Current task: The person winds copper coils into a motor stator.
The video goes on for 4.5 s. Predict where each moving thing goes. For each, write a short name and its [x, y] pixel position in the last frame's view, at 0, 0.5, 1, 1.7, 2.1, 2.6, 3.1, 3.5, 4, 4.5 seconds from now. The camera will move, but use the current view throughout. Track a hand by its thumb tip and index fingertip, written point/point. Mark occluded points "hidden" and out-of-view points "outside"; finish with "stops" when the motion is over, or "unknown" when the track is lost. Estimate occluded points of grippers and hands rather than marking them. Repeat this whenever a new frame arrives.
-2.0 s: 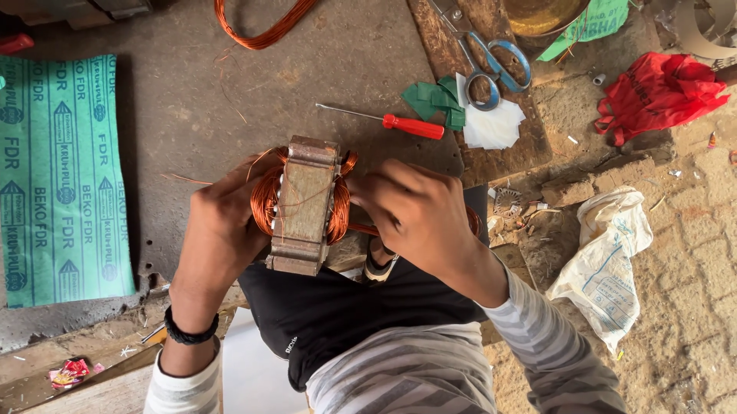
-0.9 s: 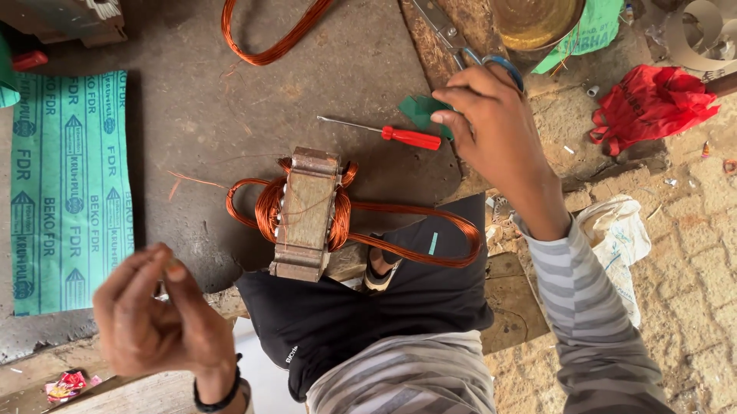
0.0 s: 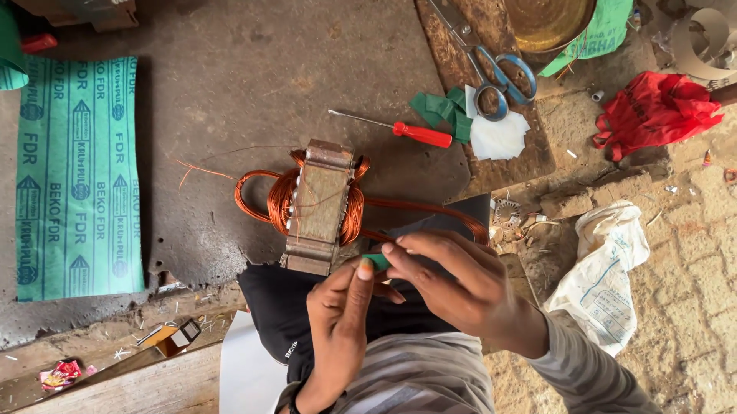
small green insulation paper piece: [375, 262] [375, 263] [377, 193] hidden hidden hidden hidden hidden hidden hidden
left hand: [368, 268]/[392, 253] [370, 290]/[389, 257] [326, 270]/[275, 187] [327, 254]/[305, 191] [328, 256]/[310, 195] [326, 261]/[312, 192] [330, 260]/[312, 197] [328, 258]/[312, 193] [337, 263]/[300, 184] [286, 288]/[279, 267]
right hand: [392, 277]/[386, 252] [397, 255]/[383, 242] [370, 207]/[366, 183] [362, 212]/[370, 199] [366, 220]/[364, 202] [362, 206]/[365, 189] [380, 175]/[386, 164] [450, 129]/[463, 99] [482, 114]/[480, 86] [472, 117]/[464, 105]

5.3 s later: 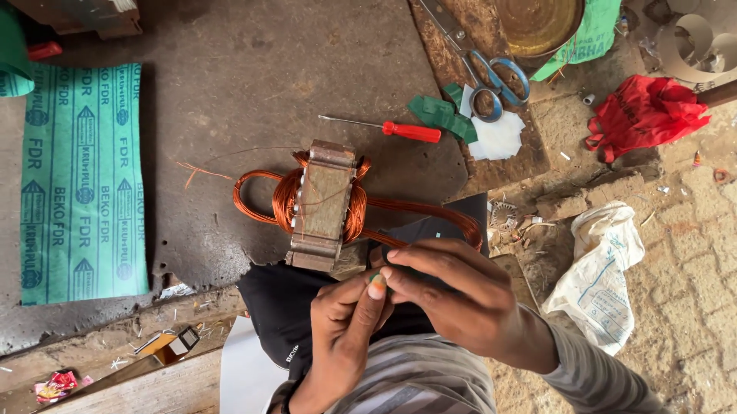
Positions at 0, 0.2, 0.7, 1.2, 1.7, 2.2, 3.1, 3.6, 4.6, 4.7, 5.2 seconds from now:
steel motor stator with copper windings: [321, 206] [321, 206] [321, 206] [331, 199] [333, 192] [334, 181] [321, 212] [318, 214] stops
long copper wire coil: [417, 221] [417, 221] [417, 221] [417, 221] [417, 221] [417, 221] [437, 215] [437, 224] [396, 248] [397, 263] [412, 269]
small green insulation paper piece: [375, 278] [383, 283] [406, 244] hidden hidden hidden hidden hidden hidden hidden hidden
left hand: [380, 282]/[401, 288] [385, 285]/[391, 308] [360, 307]/[351, 249] [344, 185]/[341, 138] [353, 176]/[344, 132] [351, 191]/[331, 131] [357, 264]/[292, 219] [342, 266]/[286, 219] [351, 210]/[252, 204] [351, 213]/[258, 203] [356, 220]/[267, 206]
right hand: [395, 294]/[387, 269] [397, 291]/[389, 265] [415, 250]/[404, 230] [364, 238]/[364, 217] [362, 232]/[362, 225] [362, 228]/[369, 226] [365, 241]/[364, 228] [363, 241]/[362, 232] [457, 238]/[437, 245] [457, 239]/[418, 256] [482, 276]/[490, 289]

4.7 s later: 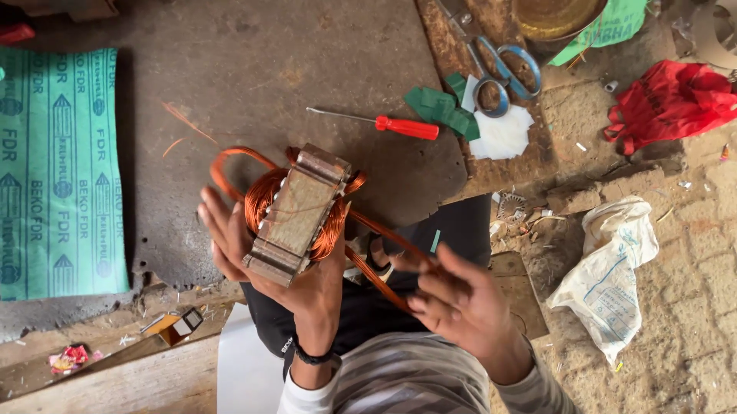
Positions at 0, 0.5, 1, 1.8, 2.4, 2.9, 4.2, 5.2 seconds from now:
steel motor stator with copper windings: [297, 214] [295, 215] [298, 215] [299, 215] [299, 215] [299, 215] [312, 203] [307, 212]
long copper wire coil: [389, 262] [407, 264] [421, 267] [433, 275] [410, 208] [387, 211] [379, 176] [405, 178]
left hand: [337, 215]/[234, 210] [344, 221]/[247, 209] [333, 222]/[283, 208] [438, 319]/[441, 325] [377, 255]/[393, 246] [358, 263]/[383, 251] [288, 236]/[287, 252] [279, 244]/[293, 241]
right hand: [450, 243]/[407, 261] [477, 277]/[484, 291] [493, 278]/[499, 293] [522, 386]/[497, 340] [425, 219]/[450, 212] [347, 249]/[334, 156] [334, 193]/[378, 90] [383, 252]/[373, 245]

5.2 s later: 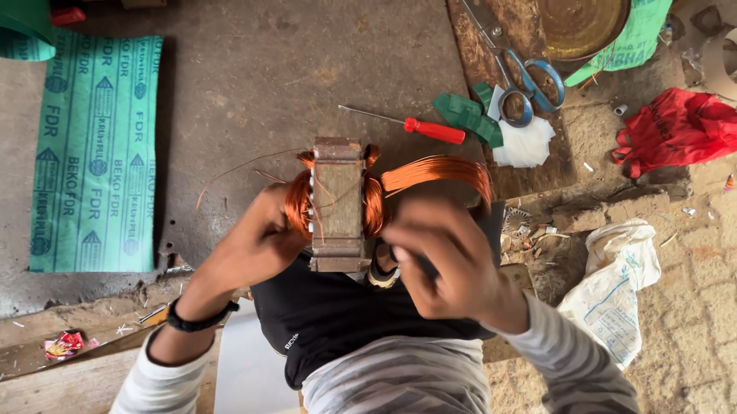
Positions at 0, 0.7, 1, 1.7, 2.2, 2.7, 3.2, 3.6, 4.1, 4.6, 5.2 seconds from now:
long copper wire coil: [432, 181] [420, 164] [424, 168] [421, 168] [420, 183] [417, 185] [417, 181] [416, 183] [423, 195] stops
left hand: [307, 232]/[321, 230] [320, 226]/[295, 225] [305, 217]/[307, 193] [286, 216]/[309, 193] [288, 219]/[295, 211] [287, 222]/[288, 223] [292, 220]/[291, 219] [293, 223]/[300, 209] [295, 226]/[299, 218] [296, 225]/[301, 213] [294, 226]/[296, 218]
right hand: [409, 246]/[403, 237] [386, 217]/[381, 204] [377, 234]/[381, 208] [372, 225]/[376, 210] [368, 238]/[377, 219] [376, 234]/[379, 223] [381, 232]/[381, 224] [370, 235]/[373, 229] [488, 237]/[499, 218] [500, 214]/[527, 184] [514, 205]/[522, 195]

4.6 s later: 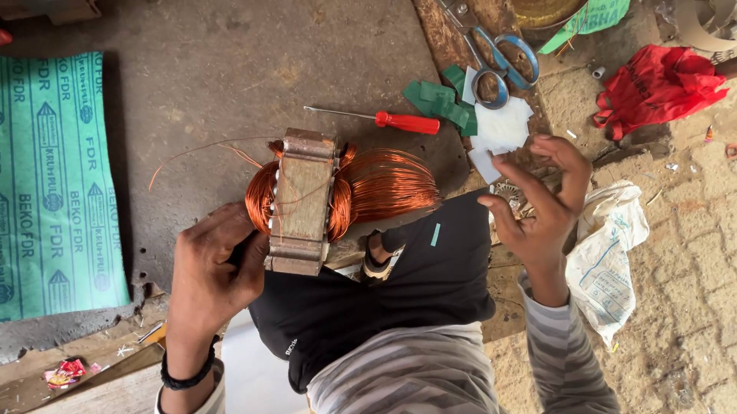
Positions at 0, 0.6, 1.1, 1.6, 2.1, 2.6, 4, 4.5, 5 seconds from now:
steel motor stator with copper windings: [302, 201] [301, 202] [303, 200] [305, 201] [304, 201] [303, 203] [298, 197] [295, 198] [282, 193]
long copper wire coil: [391, 186] [391, 186] [389, 184] [384, 177] [387, 178] [392, 180] [345, 175] [351, 197] [347, 198]
small white insulation paper piece: [485, 166] [480, 180] [477, 191] hidden hidden hidden hidden [343, 219] [335, 212]
left hand: [263, 233]/[266, 221] [261, 234]/[262, 227] [262, 235]/[266, 228] [263, 234]/[261, 229] [262, 231]/[266, 221] [266, 233]/[266, 221] [271, 233]/[276, 230] [250, 213]/[268, 197] [256, 206]/[260, 183]
right hand: [474, 196]/[498, 162] [487, 185]/[492, 175] [496, 185]/[489, 183] [360, 224]/[353, 214] [361, 231]/[359, 230] [353, 233]/[354, 232] [352, 196]/[342, 146] [352, 170]/[355, 149] [335, 171]/[347, 156]

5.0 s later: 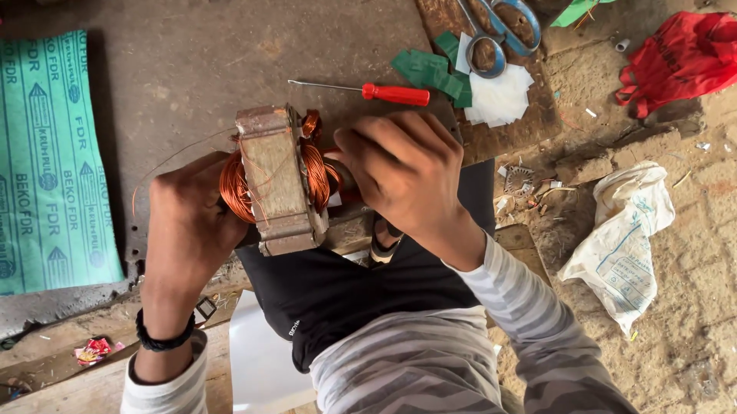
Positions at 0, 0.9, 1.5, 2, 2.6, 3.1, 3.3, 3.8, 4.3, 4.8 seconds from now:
steel motor stator with copper windings: [279, 179] [282, 180] [284, 181] [283, 185] [288, 186] stops
long copper wire coil: [344, 184] [350, 193] [353, 196] [354, 201] [344, 155] [349, 201] [360, 204] [373, 205] [368, 207] [345, 155]
left hand: [253, 192]/[256, 168] [271, 181]/[265, 157] [259, 194]/[267, 166] [258, 186]/[256, 177] [265, 185]/[265, 169] [267, 185]/[264, 176] [265, 184]/[264, 176] [262, 184]/[261, 179] stops
right hand: [331, 155]/[342, 140] [347, 159]/[335, 141] [347, 177]/[334, 156] [351, 164]/[329, 155] [352, 213]/[356, 200] [364, 174]/[364, 166] [346, 167]/[345, 154] [334, 159]/[342, 146] [362, 200]/[356, 202] [349, 212]/[353, 209]

